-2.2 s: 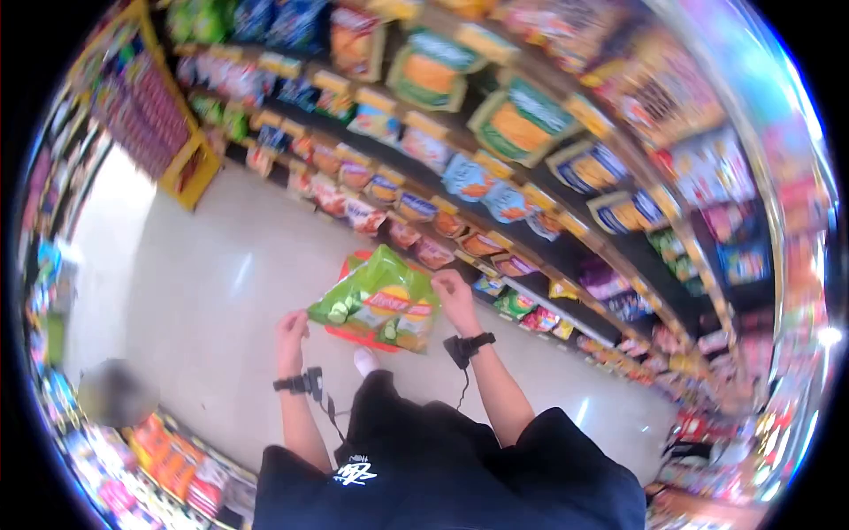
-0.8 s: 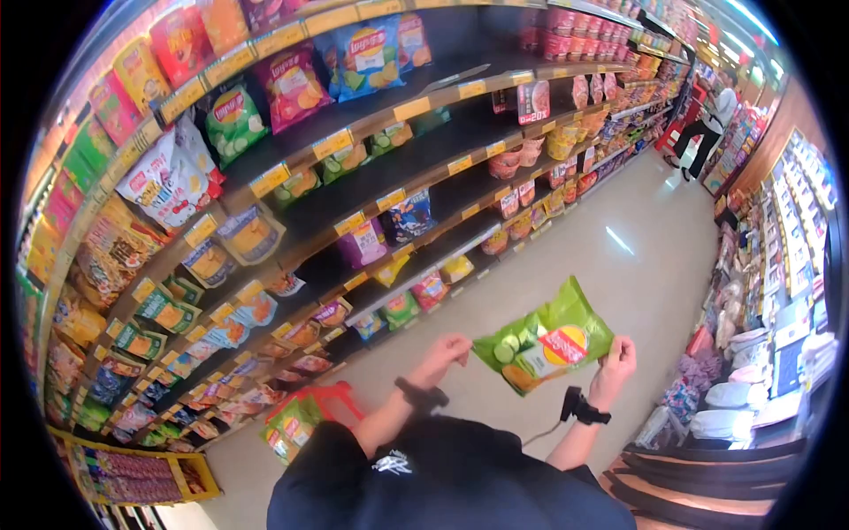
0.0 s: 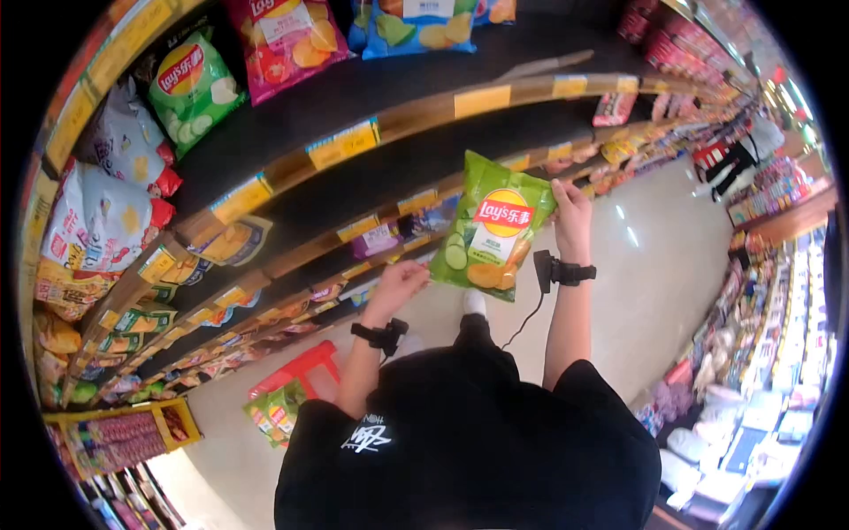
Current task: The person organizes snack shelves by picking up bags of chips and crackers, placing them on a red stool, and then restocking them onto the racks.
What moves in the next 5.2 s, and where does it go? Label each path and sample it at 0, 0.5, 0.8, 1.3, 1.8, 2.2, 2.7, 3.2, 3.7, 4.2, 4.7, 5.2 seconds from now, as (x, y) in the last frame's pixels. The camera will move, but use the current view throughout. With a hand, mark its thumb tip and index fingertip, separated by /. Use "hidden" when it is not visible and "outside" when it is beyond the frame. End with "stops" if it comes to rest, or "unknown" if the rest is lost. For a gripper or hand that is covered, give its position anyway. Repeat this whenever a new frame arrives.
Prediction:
green Lay's cucumber chip bag: (495, 228) (454, 149) (441, 137) (440, 131) (440, 125) stops
green Lay's cucumber chip bag: (284, 411) (284, 411) (284, 411) (284, 411) (284, 411) (284, 411) (284, 411) (284, 411) (284, 411) (286, 416) (282, 469) (423, 456)
left hand: (428, 268)/(428, 274) (420, 197)/(410, 200) (407, 152)/(394, 148) (415, 130)/(399, 122) (442, 175)/(433, 171) (382, 330)/(376, 317) (374, 456)/(368, 449) (377, 462)/(380, 459) (321, 468)/(325, 463) (294, 442)/(296, 437) (277, 483)/(275, 473) (363, 432)/(366, 431)
right hand: (557, 179)/(549, 182) (488, 66)/(482, 63) (485, 55)/(481, 51) (496, 64)/(494, 59) (495, 151)/(493, 153) (420, 239)/(421, 242) (331, 371)/(333, 371) (294, 384)/(299, 383) (277, 385)/(280, 385) (275, 389)/(279, 387) (284, 468)/(286, 460) (480, 447)/(481, 441)

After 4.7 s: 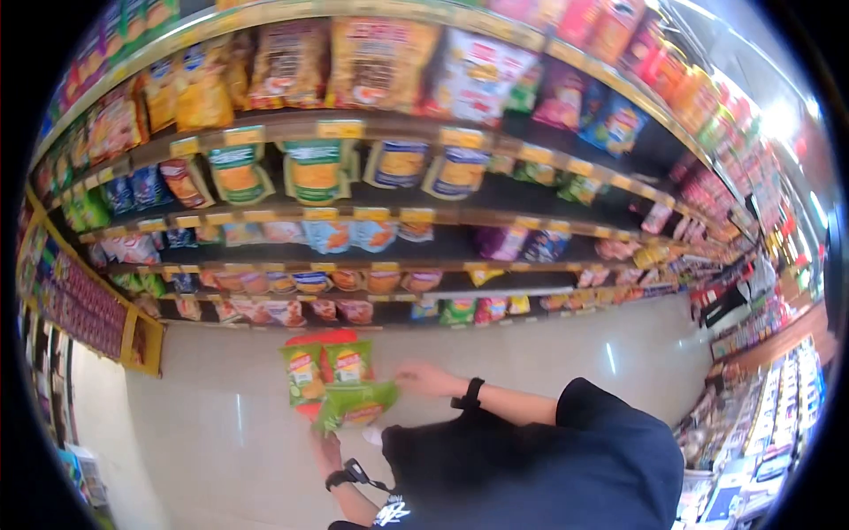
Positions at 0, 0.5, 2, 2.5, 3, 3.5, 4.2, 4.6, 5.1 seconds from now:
green Lay's cucumber chip bag: (356, 404) (554, 368) (554, 223) (549, 196) hidden hidden (544, 180) stops
left hand: (317, 430)/(315, 419) (486, 369)/(487, 369) (543, 243)/(539, 246) (548, 202)/(532, 192) (539, 188)/(526, 176) (540, 193)/(531, 183) (525, 231)/(515, 226) (535, 283)/(528, 279) (435, 398)/(430, 400)
right hand: (399, 383)/(396, 379) (595, 371)/(593, 370) (577, 230)/(576, 220) (571, 184)/(567, 182) (554, 189)/(555, 185) (552, 193)/(553, 189) (552, 242)/(551, 236) (529, 301)/(525, 301) (542, 408)/(537, 406)

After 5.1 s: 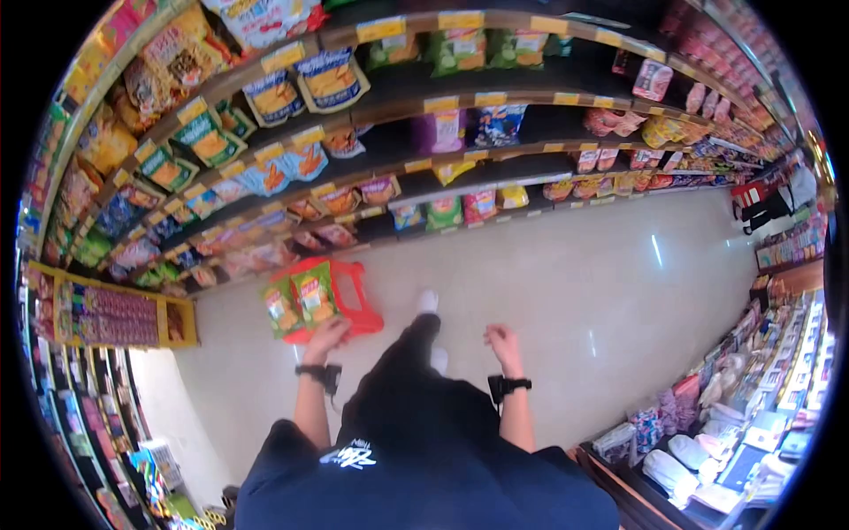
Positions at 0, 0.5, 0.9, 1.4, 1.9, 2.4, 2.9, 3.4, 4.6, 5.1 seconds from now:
green Lay's cucumber chip bag: (314, 293) (314, 293) (314, 293) (318, 295) (327, 299) (376, 293) (470, 289) (454, 157) (406, 73) (392, 71)
left hand: (348, 318)/(350, 320) (304, 362)/(311, 359) (287, 369)/(295, 367) (312, 321)/(316, 322) (321, 332)/(320, 329) (328, 310)/(331, 305) (421, 289)/(427, 289) (406, 181)/(415, 181) (375, 76)/(373, 73) (375, 82)/(376, 76)
right hand: (491, 326)/(489, 323) (462, 320)/(460, 319) (404, 325)/(404, 324) (328, 279)/(334, 273) (334, 274)/(337, 273) (422, 285)/(421, 284) (522, 287)/(517, 282) (486, 148)/(502, 128) (432, 51)/(432, 48) (419, 87)/(420, 83)

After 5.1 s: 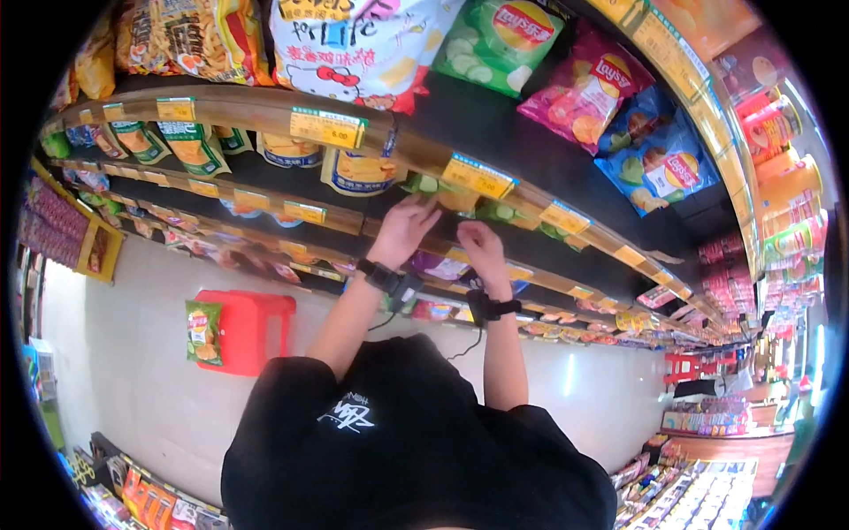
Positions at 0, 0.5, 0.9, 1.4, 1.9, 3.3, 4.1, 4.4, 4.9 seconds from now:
green Lay's cucumber chip bag: (203, 331) (203, 331) (203, 331) (203, 331) (203, 331) (278, 346) (494, 363) (523, 314) (525, 237)
left hand: (419, 205)/(424, 192) (423, 197)/(422, 188) (417, 218)/(423, 206) (280, 363)/(286, 352) (249, 397)/(255, 392) (275, 373)/(275, 363) (446, 377)/(442, 348) (455, 333)/(455, 326) (474, 244)/(469, 239)
right hand: (460, 231)/(463, 222) (456, 226)/(465, 210) (458, 223)/(472, 206) (521, 217)/(554, 218) (484, 280)/(503, 271) (338, 366)/(336, 363) (540, 383)/(538, 370) (571, 318)/(568, 305) (584, 225)/(588, 216)

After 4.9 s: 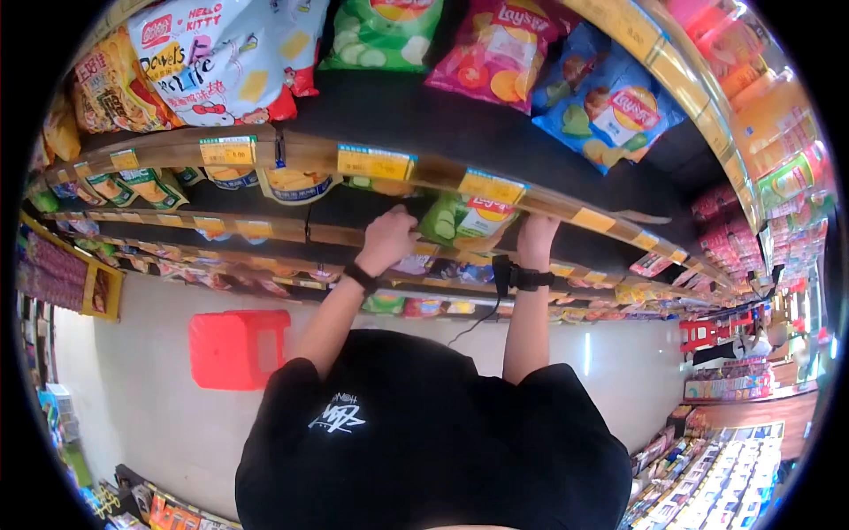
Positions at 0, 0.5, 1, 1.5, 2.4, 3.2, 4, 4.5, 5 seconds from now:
white Hello Kitty snack bag: (219, 60) (219, 60) (219, 60) (219, 60) (219, 60) (219, 60) (208, 42) (251, 83) (235, 401)
left hand: (417, 234)/(413, 229) (419, 224)/(421, 220) (408, 239)/(409, 229) (322, 449)/(327, 450) (284, 511)/(283, 504) (227, 479)/(222, 468) (202, 103)/(187, 81) (202, 136)/(234, 118) (259, 431)/(236, 393)
right hand: (538, 194)/(544, 184) (531, 197)/(539, 188) (532, 257)/(535, 248) (500, 344)/(493, 337) (308, 442)/(302, 435) (257, 350)/(250, 342) (229, 108)/(301, 44) (279, 160)/(324, 106) (240, 397)/(232, 342)

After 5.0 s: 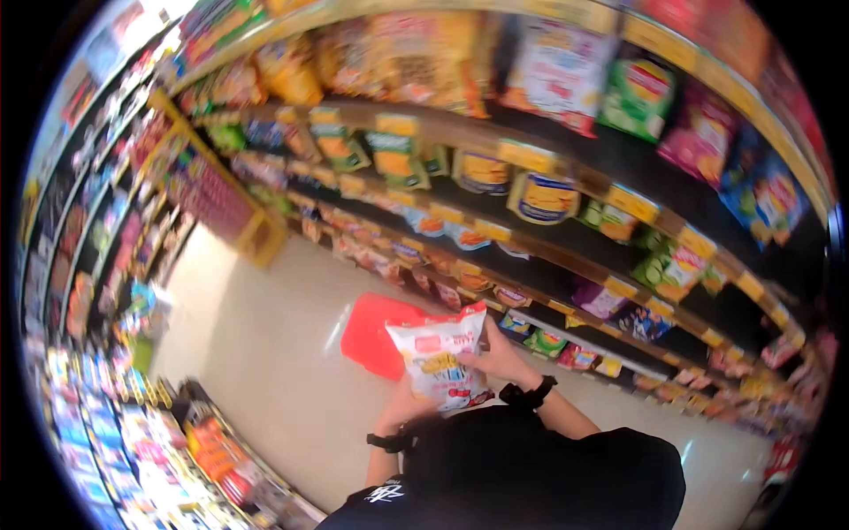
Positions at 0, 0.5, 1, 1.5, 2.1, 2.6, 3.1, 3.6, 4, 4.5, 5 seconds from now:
white Hello Kitty snack bag: (443, 360) (352, 359) (353, 347) (356, 326) stops
white Hello Kitty snack bag: (557, 74) (557, 74) (557, 74) (557, 74) (557, 74) (559, 74) (571, 93) (460, 253) (362, 342) (401, 351) (404, 336)
left hand: (444, 396)/(433, 358) (355, 399)/(349, 376) (341, 369)/(342, 368) (345, 359)/(339, 358) (374, 251)/(377, 242) (533, 131)/(527, 98) (490, 167)/(493, 155) (398, 279)/(412, 256) (330, 359)/(336, 350) (371, 366)/(379, 365) (377, 358)/(384, 360)
right hand: (459, 355)/(467, 309) (356, 337)/(357, 326) (363, 322)/(367, 322) (372, 329)/(377, 325) (480, 167)/(480, 160) (564, 82)/(589, 71) (599, 85)/(609, 82) (482, 272)/(494, 254) (401, 303)/(402, 305) (420, 319)/(423, 319) (412, 308)/(417, 308)

